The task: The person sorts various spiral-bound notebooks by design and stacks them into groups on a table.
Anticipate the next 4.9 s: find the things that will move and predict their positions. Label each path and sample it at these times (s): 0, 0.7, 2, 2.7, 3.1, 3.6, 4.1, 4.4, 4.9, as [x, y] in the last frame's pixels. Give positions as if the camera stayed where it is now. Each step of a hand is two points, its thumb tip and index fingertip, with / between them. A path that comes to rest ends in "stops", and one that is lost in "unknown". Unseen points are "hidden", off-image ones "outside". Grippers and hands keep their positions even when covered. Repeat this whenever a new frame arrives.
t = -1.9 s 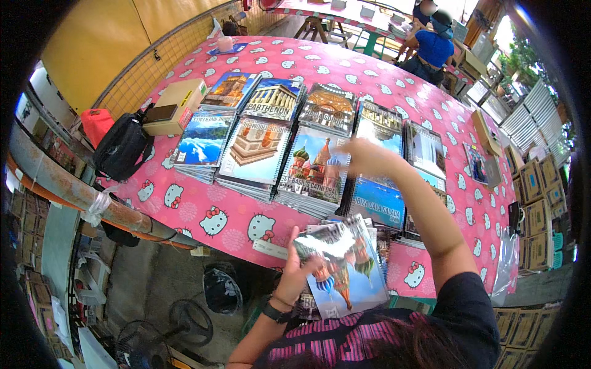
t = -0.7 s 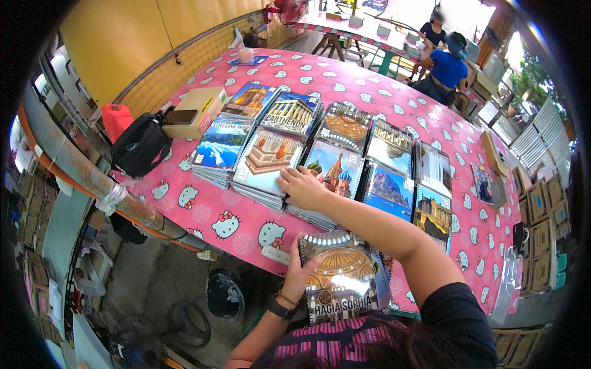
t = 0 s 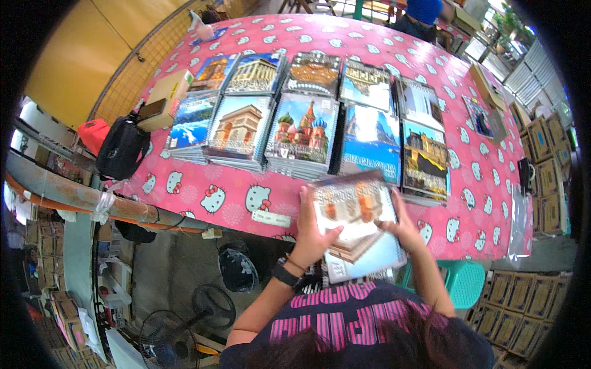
stack of spiral notebooks: [356, 235] [353, 230] [347, 228] [354, 233] [352, 229] [343, 222] [344, 235] [350, 241] [440, 272]
Rhine River Falls notebook: [192, 123] [192, 123] [367, 232] [367, 233] hidden hidden hidden hidden hidden
Torre de Belem notebook: [211, 73] [211, 73] [211, 73] [219, 70] [354, 217] [342, 215] [345, 232] [351, 237] [448, 272]
left hand: [340, 225]/[306, 187] [254, 77]/[253, 77] [309, 229]/[308, 218] [205, 75]/[207, 73] [350, 277]/[366, 264] [280, 216]/[292, 223] [304, 237]/[320, 246] [319, 245]/[332, 255] [397, 260]/[402, 267]
right hand: [378, 225]/[394, 188] [380, 232]/[390, 202] [394, 200]/[398, 192] [386, 219]/[393, 203] [391, 201]/[384, 196] [394, 211]/[376, 205] [413, 248]/[388, 229] [379, 255]/[385, 227] [466, 296]/[452, 277]

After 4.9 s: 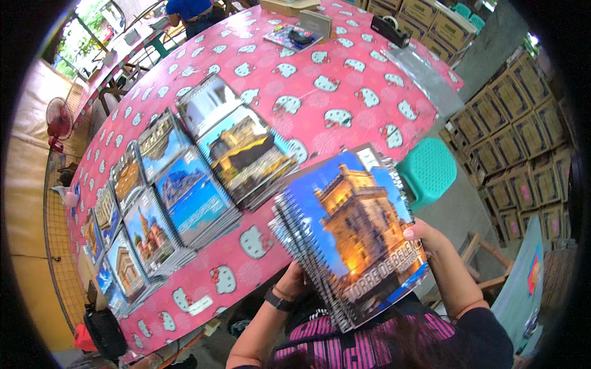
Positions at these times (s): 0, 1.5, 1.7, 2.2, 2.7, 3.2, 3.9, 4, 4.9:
stack of spiral notebooks: [349, 235] [324, 47] stops
stack of spiral notebooks: hidden hidden hidden hidden [251, 279] [248, 289] [218, 296] [217, 298] [207, 310]
Torre de Belem notebook: [356, 231] [326, 29] [326, 29] [326, 29] [326, 29] [326, 29] hidden hidden hidden
yellow castle notebook: [246, 153] [239, 148] [267, 175] [257, 267] hidden hidden hidden hidden hidden
Svartifoss waterfall notebook: [208, 104] [208, 104] [208, 104] [221, 88] [252, 283] hidden hidden hidden hidden
Ibiza Cala Salada notebook: [192, 196] [192, 196] [192, 196] [192, 196] [192, 196] [239, 305] [210, 302] [211, 305] hidden
domed museum notebook: [163, 145] [163, 145] [163, 145] [163, 145] [163, 145] [163, 145] [140, 174] [165, 272] hidden
St. Basil's Cathedral notebook: [151, 231] [151, 231] [151, 231] [151, 231] [151, 231] [151, 231] [151, 231] [151, 231] [198, 314]
left hand: [303, 258]/[320, 252] [309, 199]/[311, 193] [242, 237]/[268, 216] [262, 289]/[247, 278] [239, 292]/[235, 282] [224, 297]/[231, 290] [204, 313]/[204, 306] [187, 314]/[197, 301] [200, 320]/[189, 312]
right hand: [404, 233]/[380, 216] [260, 190]/[234, 173] [304, 212]/[278, 209] [247, 72]/[257, 62] [249, 246]/[241, 217] [277, 321]/[256, 316] [155, 181]/[151, 180] [184, 280]/[175, 269] [141, 196]/[137, 181]

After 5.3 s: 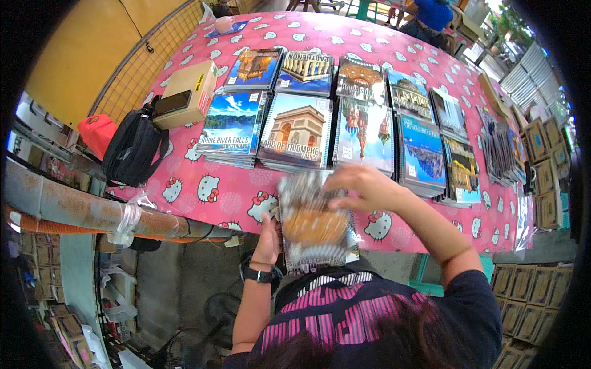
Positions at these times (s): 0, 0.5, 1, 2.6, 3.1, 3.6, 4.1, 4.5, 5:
stack of spiral notebooks: [317, 235] [285, 228] [283, 221] [279, 227] [282, 243] [281, 224] [282, 230] [355, 241] [409, 249]
Arc de Triomphe notebook: [296, 129] [285, 226] [281, 220] hidden hidden hidden hidden hidden hidden
Parthenon notebook: [306, 72] [306, 72] [305, 73] [277, 228] hidden hidden hidden hidden hidden
Rhine River Falls notebook: [232, 123] [232, 123] [232, 123] [231, 175] [250, 202] [276, 224] hidden hidden hidden
Torre de Belem notebook: [253, 68] [253, 68] [253, 68] [253, 68] [253, 68] [253, 62] [285, 236] [358, 249] [400, 231]
yellow castle notebook: [463, 171] [463, 171] [463, 171] [463, 171] [463, 171] [463, 171] [463, 171] [463, 171] [447, 228]
left hand: [266, 213]/[288, 208] [261, 227]/[268, 221] [262, 233]/[255, 223] [249, 230]/[249, 223] [221, 234]/[245, 223] [257, 231]/[253, 222] [268, 241]/[266, 227] [341, 252]/[340, 235] [395, 233]/[396, 226]
right hand: [334, 208]/[330, 188] [301, 209]/[285, 191] [317, 93]/[312, 85] [230, 146]/[236, 133] [238, 165]/[228, 154] [260, 78]/[260, 77] [305, 233]/[319, 202] [402, 242]/[403, 219] [451, 261]/[449, 247]

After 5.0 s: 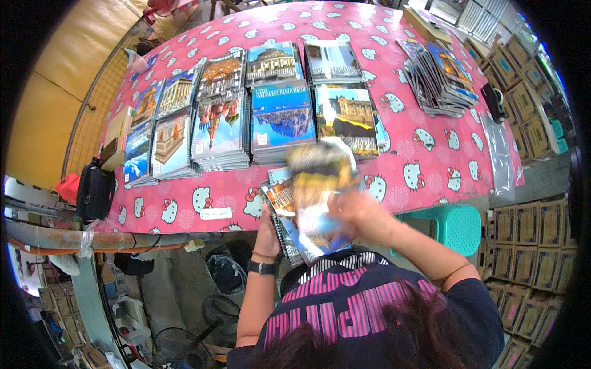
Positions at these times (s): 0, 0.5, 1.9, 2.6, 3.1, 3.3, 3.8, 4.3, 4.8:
stack of spiral notebooks: [305, 221] [280, 226] [235, 228] [223, 225] [223, 212] [215, 213] [213, 210] [215, 213] [210, 215]
yellow castle notebook: [323, 189] [274, 230] hidden hidden hidden hidden hidden hidden hidden
Ibiza Cala Salada notebook: [282, 115] [282, 115] [228, 231] hidden hidden hidden hidden hidden hidden
domed museum notebook: [273, 64] [273, 64] [273, 63] [219, 238] hidden hidden hidden hidden hidden
St. Basil's Cathedral notebook: [219, 125] [219, 125] [219, 125] [202, 185] [218, 213] [211, 214] hidden hidden hidden
Hagia Sophia notebook: [222, 75] [222, 75] [222, 75] [222, 75] [220, 74] [177, 128] [207, 203] hidden hidden
Arc de Triomphe notebook: [172, 143] [172, 143] [172, 143] [172, 143] [172, 143] [172, 143] [161, 161] [210, 214] hidden
Parthenon notebook: [177, 92] [177, 92] [177, 92] [177, 92] [177, 92] [177, 92] [177, 92] [179, 90] [205, 216]
left hand: [274, 208]/[284, 200] [261, 232]/[254, 220] [213, 229]/[212, 219] [191, 227]/[199, 219] [209, 216]/[198, 205] [185, 207]/[186, 198] [166, 212]/[180, 198] [195, 210]/[187, 198] [192, 208]/[182, 193]
right hand: [347, 230]/[337, 212] [340, 79]/[338, 73] [257, 75]/[261, 72] [212, 208]/[203, 194] [223, 89]/[225, 86] [198, 137]/[196, 130] [177, 181]/[170, 173] [189, 101]/[187, 100] [145, 176]/[136, 154]

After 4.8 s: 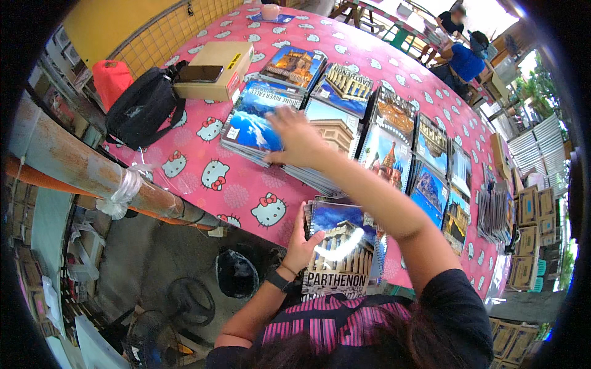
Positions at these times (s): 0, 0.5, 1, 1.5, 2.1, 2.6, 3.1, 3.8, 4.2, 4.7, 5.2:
stack of spiral notebooks: [342, 249] [325, 244] [333, 242] [342, 240] [347, 240] [351, 241] [354, 269] [480, 249] [528, 218] [516, 209] [513, 202]
Rhine River Falls notebook: [261, 118] [324, 241] [334, 240] [344, 238] hidden hidden hidden hidden hidden hidden hidden
Torre de Belem notebook: [294, 67] [294, 67] [290, 63] [312, 92] [352, 242] [358, 241] [357, 269] [491, 254] [531, 217] [520, 208] [517, 200]
left hand: [324, 231]/[304, 202] [302, 223]/[304, 200] unknown
right hand: [275, 156]/[276, 121] [336, 183]/[321, 167] [291, 78]/[290, 68] [357, 97]/[340, 89] [386, 235]/[375, 233] [394, 233]/[376, 236] [389, 276]/[380, 263] [493, 266]/[485, 244] [534, 231]/[526, 223] [523, 217]/[515, 215] [522, 210]/[513, 208]

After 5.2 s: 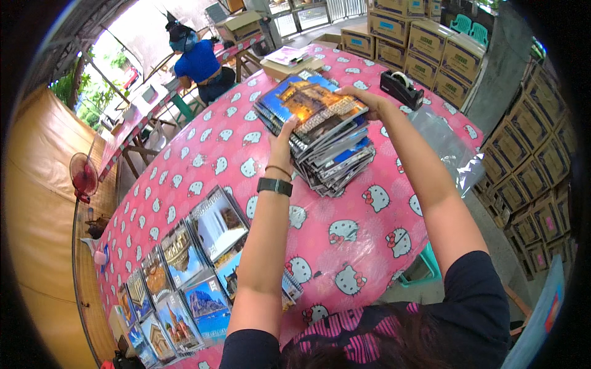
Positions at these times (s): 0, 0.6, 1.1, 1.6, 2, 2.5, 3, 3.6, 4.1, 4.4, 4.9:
stack of spiral notebooks: hidden hidden hidden hidden hidden [249, 366] [237, 366] [234, 368] [232, 365] outside outside
Torre de Belem notebook: [310, 103] [300, 112] [300, 112] [300, 112] [300, 112] [300, 112] [300, 112] [300, 112] [300, 112] [300, 112] hidden
yellow castle notebook: [268, 285] [268, 285] [274, 318] [264, 367] [242, 367] hidden hidden hidden hidden hidden hidden
Svartifoss waterfall notebook: [218, 224] [218, 224] [218, 224] [226, 208] [237, 355] [251, 367] hidden hidden hidden hidden hidden
Ibiza Cala Salada notebook: [207, 309] [207, 309] [207, 309] [207, 309] [207, 309] [220, 336] [234, 368] hidden hidden hidden hidden
domed museum notebook: [181, 255] [181, 255] [181, 255] [181, 255] [181, 255] [181, 255] [189, 233] [234, 368] hidden hidden hidden
St. Basil's Cathedral notebook: [177, 325] [177, 325] [177, 325] [177, 325] [177, 325] [177, 325] [177, 325] [178, 323] [231, 367] outside hidden
Hagia Sophia notebook: [155, 276] [155, 276] [155, 276] [155, 276] [155, 276] [155, 276] [155, 276] [155, 276] [155, 276] [158, 275] outside
left hand: [295, 119]/[294, 119] [237, 185]/[251, 172] [251, 352]/[273, 340] outside/[252, 365] outside/[232, 361] [224, 363]/[229, 355] outside/[222, 364] outside/[215, 365] outside/[217, 365] outside outside
right hand: [338, 88]/[333, 104] [350, 117]/[347, 102] [306, 342]/[285, 338] [239, 202]/[252, 191] [257, 351]/[259, 336] [247, 356]/[236, 350] [198, 231]/[204, 215] [204, 342]/[183, 326] [172, 317]/[165, 306] [168, 284]/[165, 271] [179, 361]/[168, 350]

